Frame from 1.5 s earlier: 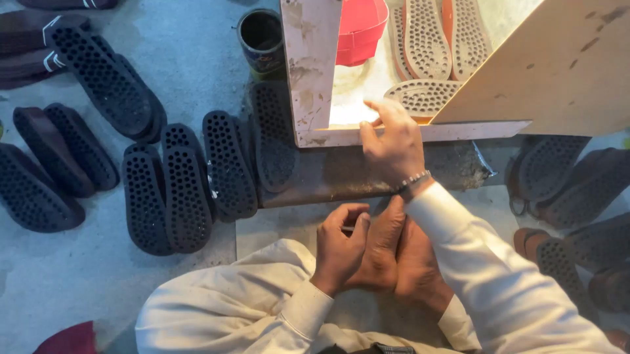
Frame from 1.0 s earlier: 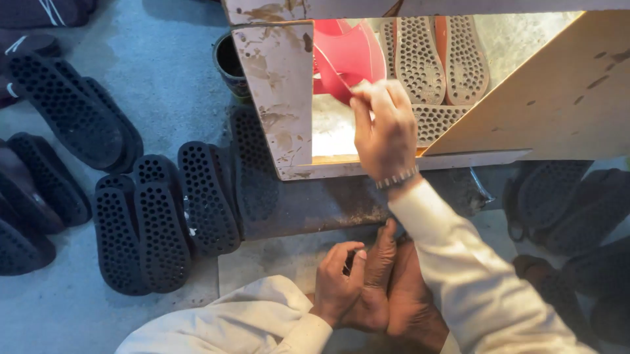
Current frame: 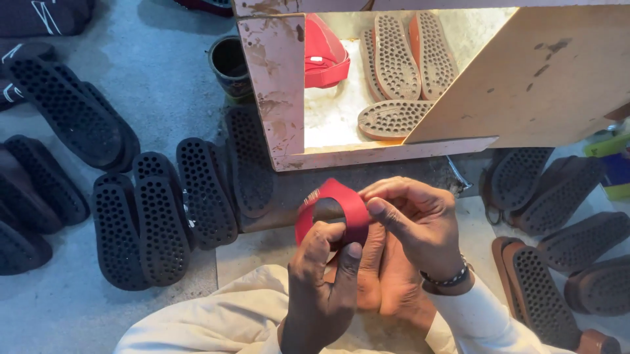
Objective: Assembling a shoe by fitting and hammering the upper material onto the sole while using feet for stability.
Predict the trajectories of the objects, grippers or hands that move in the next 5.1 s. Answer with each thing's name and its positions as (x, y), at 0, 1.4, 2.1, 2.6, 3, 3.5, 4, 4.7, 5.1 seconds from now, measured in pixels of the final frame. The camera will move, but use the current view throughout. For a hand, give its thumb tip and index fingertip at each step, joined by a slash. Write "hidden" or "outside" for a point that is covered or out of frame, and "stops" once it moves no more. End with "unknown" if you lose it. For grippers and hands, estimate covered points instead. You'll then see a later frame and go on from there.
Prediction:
red sandal upper with metal flower ornament: (335, 205) (348, 169) (343, 295) (410, 282) (430, 273) (453, 283) (440, 296) stops
brown sole with perforated tread: (396, 119) (373, 125) (501, 241) (457, 323) outside outside outside (481, 349) hidden
left hand: (352, 245)/(355, 234) (367, 159)/(341, 137) (362, 255)/(352, 238) (396, 296)/(404, 262) (412, 281)/(435, 255) (443, 286)/(452, 262) (439, 311)/(447, 284) stops
right hand: (371, 203)/(368, 201) (377, 142)/(380, 122) (517, 283)/(536, 244) (444, 300)/(430, 279) (447, 310)/(453, 255) (463, 278)/(461, 265) (453, 288)/(452, 280) (449, 290)/(449, 286) (447, 292)/(446, 288)

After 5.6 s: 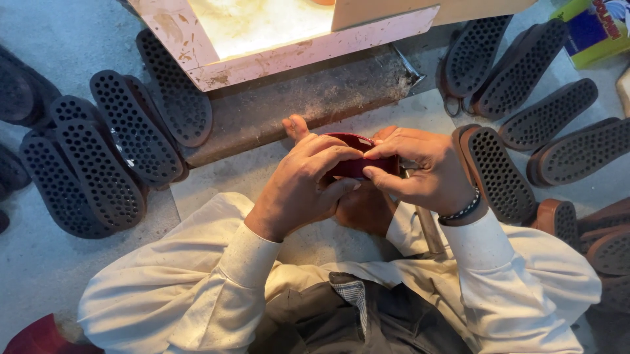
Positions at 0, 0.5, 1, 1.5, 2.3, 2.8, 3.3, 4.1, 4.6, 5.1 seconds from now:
red sandal upper with metal flower ornament: (354, 162) (358, 171) (367, 225) (359, 231) (350, 236) (343, 237) (343, 232) (340, 218) stops
brown sole with perforated tread: hidden hidden (386, 228) (375, 283) (357, 272) (358, 262) (361, 260) (361, 237) (350, 218) (347, 209)
left hand: (363, 184)/(365, 155) (363, 194)/(364, 168) (377, 270)/(371, 237) (370, 304)/(358, 262) (364, 291)/(350, 268) (355, 261)/(344, 245) (353, 237)/(346, 241) (358, 239)/(348, 236) (340, 190)/(335, 176) (338, 180)/(338, 187)
right hand: (361, 169)/(366, 156) (370, 172)/(373, 169) (398, 193)/(391, 216) (363, 254)/(387, 257) (344, 242)/(360, 252) (342, 218)/(344, 215) (342, 220)/(346, 216) (348, 227)/(355, 191) (345, 222)/(353, 189) (346, 220)/(353, 194)

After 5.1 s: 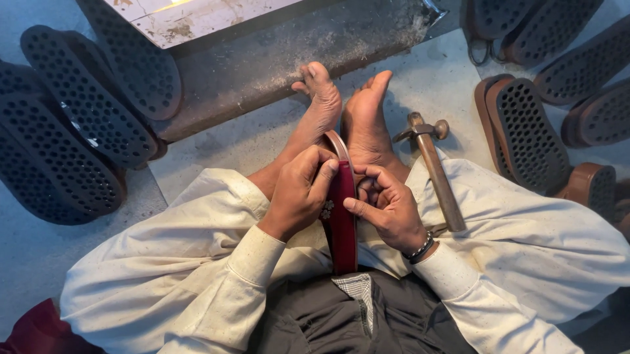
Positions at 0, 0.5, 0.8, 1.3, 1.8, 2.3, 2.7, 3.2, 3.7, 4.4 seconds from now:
red sandal upper with metal flower ornament: (342, 205) (342, 203) (343, 201) (342, 203) (342, 206) (342, 206) (341, 209) (356, 223) (360, 227) (353, 212)
brown sole with perforated tread: (344, 202) (345, 197) (345, 192) (344, 191) (343, 194) (340, 208) (325, 213) (338, 221) (340, 223) (334, 219)
left hand: (334, 159)/(335, 166) (334, 155)/(336, 163) (338, 151)/(337, 161) (337, 150)/(337, 162) (339, 154)/(338, 165) (333, 168)/(328, 152) (356, 291)/(319, 222) (363, 283)/(334, 229) (366, 286)/(338, 231) (354, 273)/(336, 229)
right hand: (345, 202)/(354, 171) (349, 182)/(354, 169) (349, 173)/(364, 129) (347, 162)/(350, 144) (349, 174)/(353, 151) (330, 246)/(364, 169) (359, 240)/(355, 232) (360, 239)/(363, 242) (366, 242)/(365, 250) (354, 232)/(362, 233)

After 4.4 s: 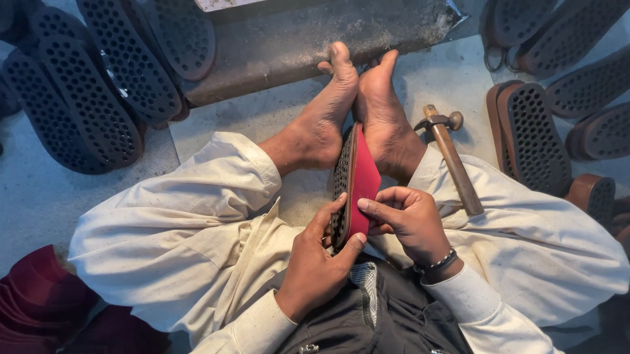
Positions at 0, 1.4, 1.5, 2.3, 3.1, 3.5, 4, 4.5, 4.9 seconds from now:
red sandal upper with metal flower ornament: (364, 182) (362, 188) (362, 183) (370, 169) (369, 177) (369, 181) (368, 179) (371, 162) (369, 169)
brown sole with perforated tread: (345, 187) (347, 175) (348, 173) (351, 159) (350, 157) (350, 157) (350, 153) (354, 141) (352, 148)
left hand: (361, 235)/(346, 195) (344, 205)/(343, 163) (346, 201)/(345, 161) (359, 166)/(359, 129) (367, 137)/(362, 128) (365, 135)/(362, 127) (363, 127)/(359, 128) (366, 115)/(358, 124) (366, 114)/(367, 109)
right hand: (362, 204)/(370, 207) (372, 142)/(368, 131) (377, 134)/(373, 133) (372, 122)/(370, 121) (371, 122)/(369, 123) (374, 129)/(387, 113) (375, 130)/(389, 117) (371, 121)/(391, 118) (370, 116)/(383, 113)

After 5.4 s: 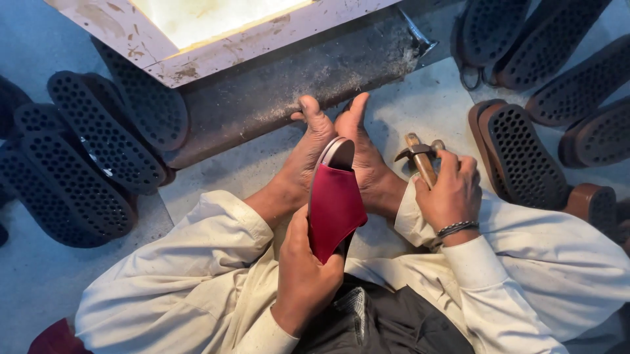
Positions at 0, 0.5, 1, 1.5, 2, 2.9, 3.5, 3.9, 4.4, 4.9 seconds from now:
red sandal upper with metal flower ornament: (335, 206) (326, 213) (313, 244) (309, 227) (315, 266) (310, 231) (315, 226) (324, 219) (305, 220) (307, 186)
brown sole with perforated tread: (330, 202) (329, 234) (317, 261) (309, 252) (310, 277) (310, 241) (314, 243) (319, 247) (309, 252) (320, 212)
wooden-handled cobbler's hammer: (426, 171) (419, 170) (405, 187) (287, 279) (328, 218) (355, 223) (407, 195) (298, 249) (301, 274) (365, 237)
left hand: (328, 254)/(320, 203) (326, 254)/(309, 213) (307, 268)/(322, 253) (309, 263)/(321, 238) (313, 265)/(326, 252) (313, 237)/(324, 222) (313, 248)/(321, 250) (324, 256)/(333, 247) (316, 254)/(323, 248) (318, 274)/(269, 202)
right hand: (419, 183)/(439, 156) (419, 179)/(408, 175) (387, 259)/(413, 177) (307, 333)/(295, 268) (341, 254)/(332, 199) (358, 251)/(361, 257) (391, 239)/(395, 188) outside/(313, 246) (318, 333)/(313, 267) (375, 273)/(386, 238)

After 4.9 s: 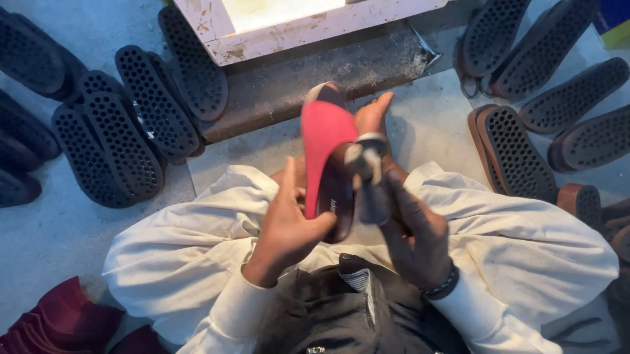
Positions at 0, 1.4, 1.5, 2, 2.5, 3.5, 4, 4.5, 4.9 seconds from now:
red sandal upper with metal flower ornament: (323, 143) (304, 220) (314, 214) (308, 207) (334, 247) (340, 251) (265, 115) (309, 124) (333, 145)
brown sole with perforated tread: (333, 167) (300, 230) (308, 229) (302, 217) (326, 225) (335, 224) (277, 145) (308, 157) (329, 173)
wooden-handled cobbler's hammer: (372, 187) (293, 286) (304, 238) (314, 258) (399, 195) (394, 149) (394, 170) (391, 178) (427, 149)
left hand: (329, 218)/(287, 160) (288, 157)/(294, 143) (290, 154)/(294, 142) (275, 157)/(275, 151) (309, 151)/(299, 134) (325, 145)/(321, 125) (301, 181)/(286, 166) (318, 194)/(308, 158) (326, 197)/(308, 157)
right hand: (380, 214)/(392, 179) (328, 301)/(301, 259) (329, 294)/(314, 214) (332, 284)/(320, 233) (400, 201)/(377, 202) (393, 148)/(388, 172) (390, 171)/(379, 183) (387, 179)/(374, 189) (426, 163)/(431, 139)

